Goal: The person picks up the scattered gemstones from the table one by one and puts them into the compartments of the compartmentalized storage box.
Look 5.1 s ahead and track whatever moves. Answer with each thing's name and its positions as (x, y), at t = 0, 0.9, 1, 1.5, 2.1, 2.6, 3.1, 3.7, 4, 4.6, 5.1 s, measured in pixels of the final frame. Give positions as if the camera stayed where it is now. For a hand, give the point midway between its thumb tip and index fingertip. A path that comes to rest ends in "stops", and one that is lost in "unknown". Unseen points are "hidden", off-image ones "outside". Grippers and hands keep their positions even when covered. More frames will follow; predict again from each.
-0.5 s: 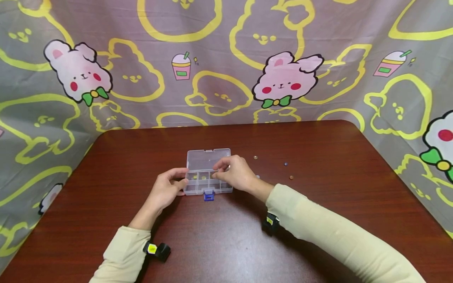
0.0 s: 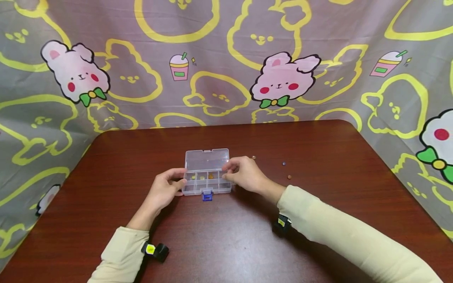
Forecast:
right hand: (223, 175) (262, 181) (268, 182) (282, 188) (280, 195) stops

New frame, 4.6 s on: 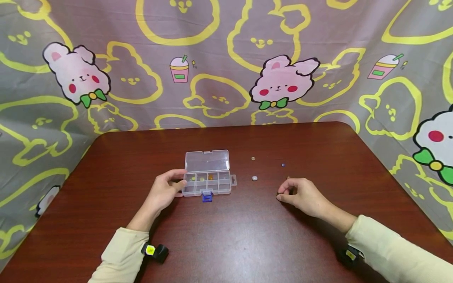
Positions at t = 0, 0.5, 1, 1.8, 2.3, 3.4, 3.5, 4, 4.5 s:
dark olive gemstone: (278, 194) (279, 194) (280, 192) (273, 188) (264, 186) (240, 178) (238, 178) (229, 174) (224, 171)
right hand: (279, 197) (280, 198) (281, 195) (274, 192) (264, 190) (239, 180) (237, 179) (228, 176) (223, 173)

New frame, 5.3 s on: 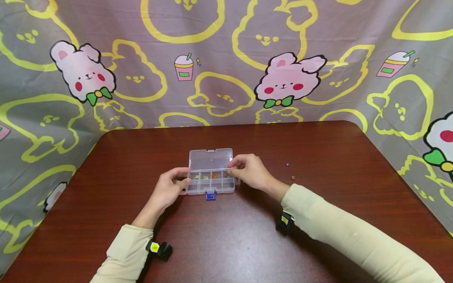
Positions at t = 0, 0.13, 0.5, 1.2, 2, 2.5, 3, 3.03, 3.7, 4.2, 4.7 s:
right hand: (228, 171) (230, 171) (240, 172) (265, 177) (288, 181) (295, 177) stops

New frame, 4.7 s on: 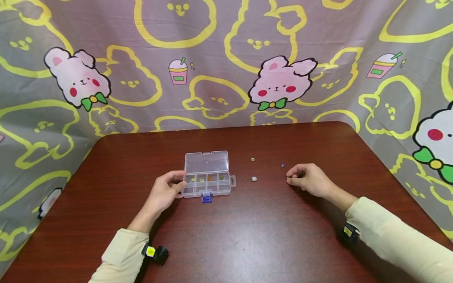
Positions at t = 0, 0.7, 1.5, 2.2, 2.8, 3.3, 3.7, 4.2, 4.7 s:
brown gemstone: (287, 178) (288, 177) (288, 177) (280, 179) (266, 181) (255, 182) (242, 182) (234, 182) (221, 182)
right hand: (288, 180) (288, 180) (288, 180) (281, 181) (267, 184) (255, 184) (242, 185) (233, 185) (221, 184)

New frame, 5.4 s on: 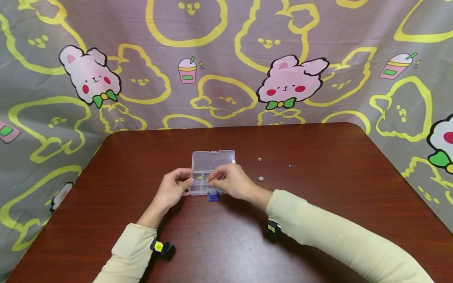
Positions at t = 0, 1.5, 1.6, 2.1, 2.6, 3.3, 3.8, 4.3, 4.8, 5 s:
brown gemstone: (210, 181) (194, 185) (194, 185) (199, 188) stops
right hand: (209, 183) (193, 185) (194, 185) (204, 182) (224, 181) (252, 179) (263, 179) stops

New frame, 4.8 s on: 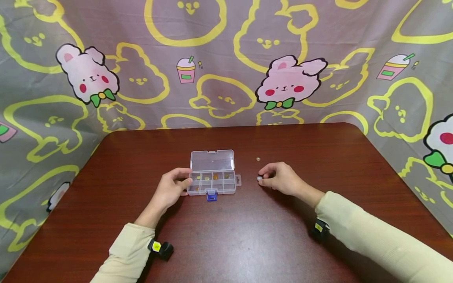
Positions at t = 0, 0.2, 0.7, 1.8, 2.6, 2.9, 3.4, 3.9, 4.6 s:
white round gemstone: (260, 178) (260, 178) (259, 178) (260, 178) (262, 177) (263, 178) (262, 178) (257, 179) (249, 178)
right hand: (260, 179) (259, 180) (259, 180) (259, 181) (262, 181) (263, 182) (261, 181) (256, 181) (248, 180)

